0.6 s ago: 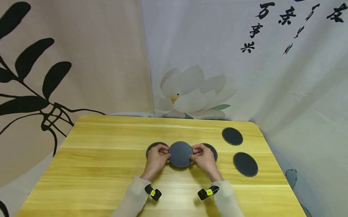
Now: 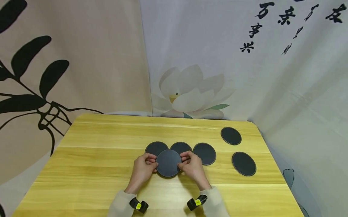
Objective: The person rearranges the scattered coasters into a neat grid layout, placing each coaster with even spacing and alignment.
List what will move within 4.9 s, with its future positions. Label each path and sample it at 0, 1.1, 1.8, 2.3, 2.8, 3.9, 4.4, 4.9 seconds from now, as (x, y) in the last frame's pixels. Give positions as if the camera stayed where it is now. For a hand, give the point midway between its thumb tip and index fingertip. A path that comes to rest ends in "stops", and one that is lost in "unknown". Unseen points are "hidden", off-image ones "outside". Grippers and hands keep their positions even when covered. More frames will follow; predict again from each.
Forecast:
round black coaster: (169, 163) (156, 176) (155, 178) stops
left hand: (155, 161) (141, 173) (140, 176) (139, 177) (139, 176) (153, 163) (173, 159) (193, 155)
right hand: (175, 160) (166, 171) (164, 175) (163, 176) (164, 176) (174, 165) (194, 156) (215, 150)

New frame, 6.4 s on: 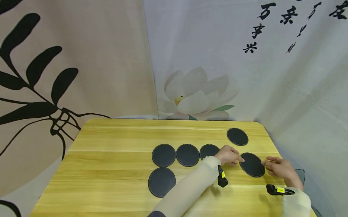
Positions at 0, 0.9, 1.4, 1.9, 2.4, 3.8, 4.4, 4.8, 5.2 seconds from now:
round black coaster: (252, 165) (251, 165) (249, 165) (248, 162) (243, 160) (221, 162) (211, 166) (204, 169) (199, 172)
left hand: (238, 159) (238, 160) (236, 159) (233, 156) (228, 154) (208, 156) (198, 160) (191, 163) (185, 166)
right hand: (261, 158) (255, 162) (255, 161) (255, 159) (250, 157) (228, 161) (218, 163) (211, 166) (205, 170)

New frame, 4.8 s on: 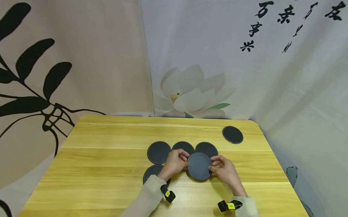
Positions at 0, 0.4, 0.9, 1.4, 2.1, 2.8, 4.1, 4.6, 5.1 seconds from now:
round black coaster: (200, 166) (194, 170) (186, 175) (185, 178) stops
left hand: (186, 161) (181, 164) (174, 169) (171, 172) (170, 172) (171, 170) (203, 137) (212, 134) (216, 132)
right hand: (206, 164) (200, 168) (194, 173) (192, 175) (192, 176) (191, 172) (231, 142) (240, 138) (241, 135)

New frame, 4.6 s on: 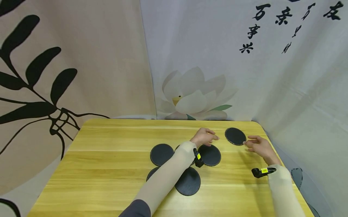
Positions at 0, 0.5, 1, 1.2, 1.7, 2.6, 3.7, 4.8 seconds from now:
round black coaster: (235, 136) (235, 136) (235, 136) (236, 136) (235, 137) (235, 139) (231, 142) (223, 154)
left hand: (214, 136) (218, 134) (223, 133) (224, 134) (223, 134) (223, 135) (217, 140) (209, 150)
right hand: (242, 139) (243, 136) (243, 135) (242, 135) (241, 137) (241, 138) (237, 140) (230, 153)

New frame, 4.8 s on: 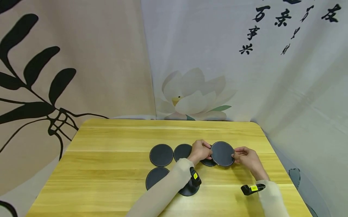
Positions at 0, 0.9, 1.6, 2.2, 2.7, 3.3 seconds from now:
round black coaster: (223, 154) (217, 167) (216, 179) stops
left hand: (209, 150) (202, 163) (199, 173) (197, 176) stops
right hand: (230, 153) (224, 165) (222, 176) stops

